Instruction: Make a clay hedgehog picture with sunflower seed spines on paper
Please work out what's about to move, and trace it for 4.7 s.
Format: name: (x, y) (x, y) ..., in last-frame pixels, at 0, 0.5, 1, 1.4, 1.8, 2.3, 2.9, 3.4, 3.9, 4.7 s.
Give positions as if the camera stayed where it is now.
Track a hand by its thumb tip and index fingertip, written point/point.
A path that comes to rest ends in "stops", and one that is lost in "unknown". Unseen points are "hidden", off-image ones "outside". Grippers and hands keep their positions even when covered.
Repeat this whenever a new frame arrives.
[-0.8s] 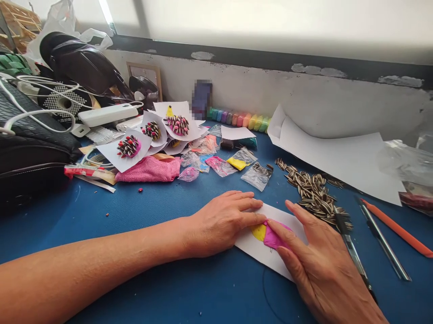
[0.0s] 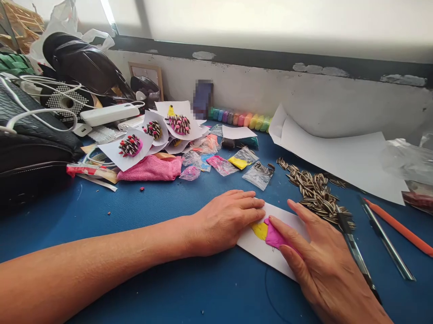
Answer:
right hand: (282, 244)/(270, 219) (285, 244)/(273, 219) (288, 254)/(273, 227) (284, 251)/(271, 227) (288, 250)/(273, 224) (284, 247)/(272, 222) (290, 258)/(274, 232) (284, 255)/(271, 228) (287, 254)/(275, 226) (281, 251)/(272, 222)

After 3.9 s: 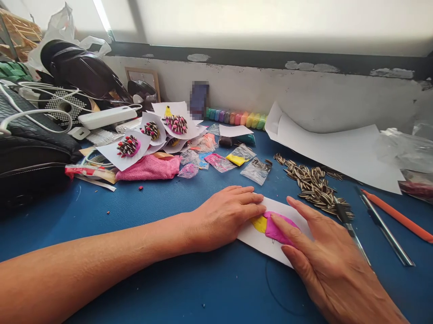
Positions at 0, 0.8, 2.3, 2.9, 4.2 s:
left hand: (246, 215)/(266, 213) (245, 215)/(267, 214) (260, 236)/(270, 206) (262, 236)/(272, 208) (264, 236)/(271, 208)
right hand: (287, 244)/(274, 218) (281, 241)/(272, 214) (290, 254)/(279, 219) (297, 257)/(284, 221) (293, 278)/(278, 233)

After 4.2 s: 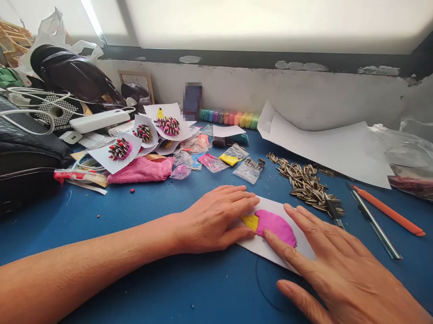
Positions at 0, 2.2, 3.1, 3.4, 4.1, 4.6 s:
striped sunflower seed: hidden hidden (340, 213) (318, 210) (312, 200) (292, 210)
left hand: (254, 234)/(262, 206) (249, 198)/(261, 178) (253, 253)/(270, 200) (253, 254)/(272, 199) (252, 253)/(268, 200) (254, 254)/(269, 203)
right hand: (282, 274)/(268, 230) (305, 253)/(293, 247) (344, 214)/(338, 217) (326, 210)/(320, 213) (311, 199)/(311, 209) (295, 208)/(295, 218)

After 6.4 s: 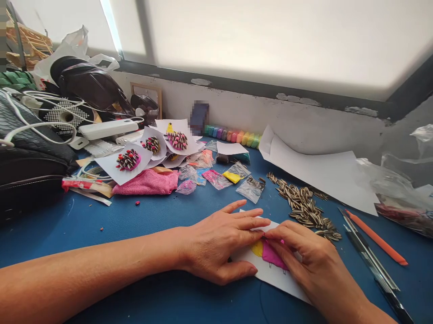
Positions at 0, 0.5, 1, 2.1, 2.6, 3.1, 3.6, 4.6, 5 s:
striped sunflower seed: hidden hidden (318, 234) (281, 220) (272, 230) (267, 232) stops
left hand: (255, 277)/(277, 236) (257, 278)/(276, 235) (258, 272)/(270, 231) (257, 273)/(269, 227) (257, 272)/(269, 226) (257, 272)/(269, 227) (257, 271)/(272, 232) (256, 273)/(270, 233) (258, 271)/(270, 236)
right hand: (269, 238)/(260, 243) (269, 241)/(260, 243) (322, 226)/(317, 233) (280, 218)/(277, 223) (276, 228)/(270, 234) (271, 232)/(265, 237) (270, 233)/(262, 237) (269, 231)/(261, 243) (276, 231)/(263, 233)

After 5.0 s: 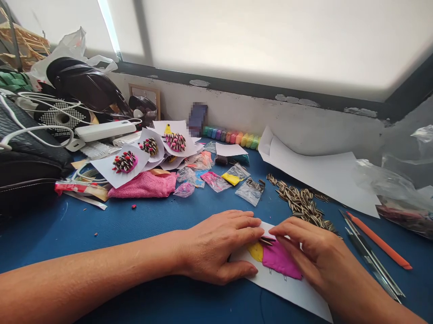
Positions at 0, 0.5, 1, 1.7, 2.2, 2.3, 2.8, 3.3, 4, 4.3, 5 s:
striped sunflower seed: hidden (294, 219) (299, 207) (272, 235) stops
right hand: (277, 235)/(263, 238) (298, 216)/(293, 220) (298, 208)/(295, 215) (278, 232)/(269, 240) (275, 234)/(269, 244) (274, 234)/(269, 244) (273, 234)/(269, 249) (272, 233)/(267, 248) (310, 222)/(301, 224) (306, 223)/(295, 221) (316, 218)/(304, 214)

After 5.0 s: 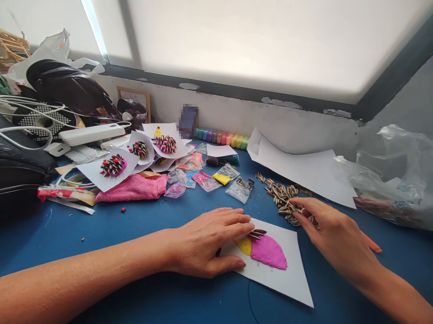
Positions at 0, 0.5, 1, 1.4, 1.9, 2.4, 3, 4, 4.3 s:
striped sunflower seed: (292, 206) (292, 219) (274, 236) (259, 246) (256, 241) (257, 241) (257, 241) stops
right hand: (299, 211)/(289, 208) (292, 215)/(293, 224) (277, 236)/(274, 243) (268, 250)/(259, 251) (266, 248)/(258, 249) (264, 251)/(261, 258) (264, 247)/(257, 250) (281, 213)/(277, 214) (285, 212)/(283, 217)

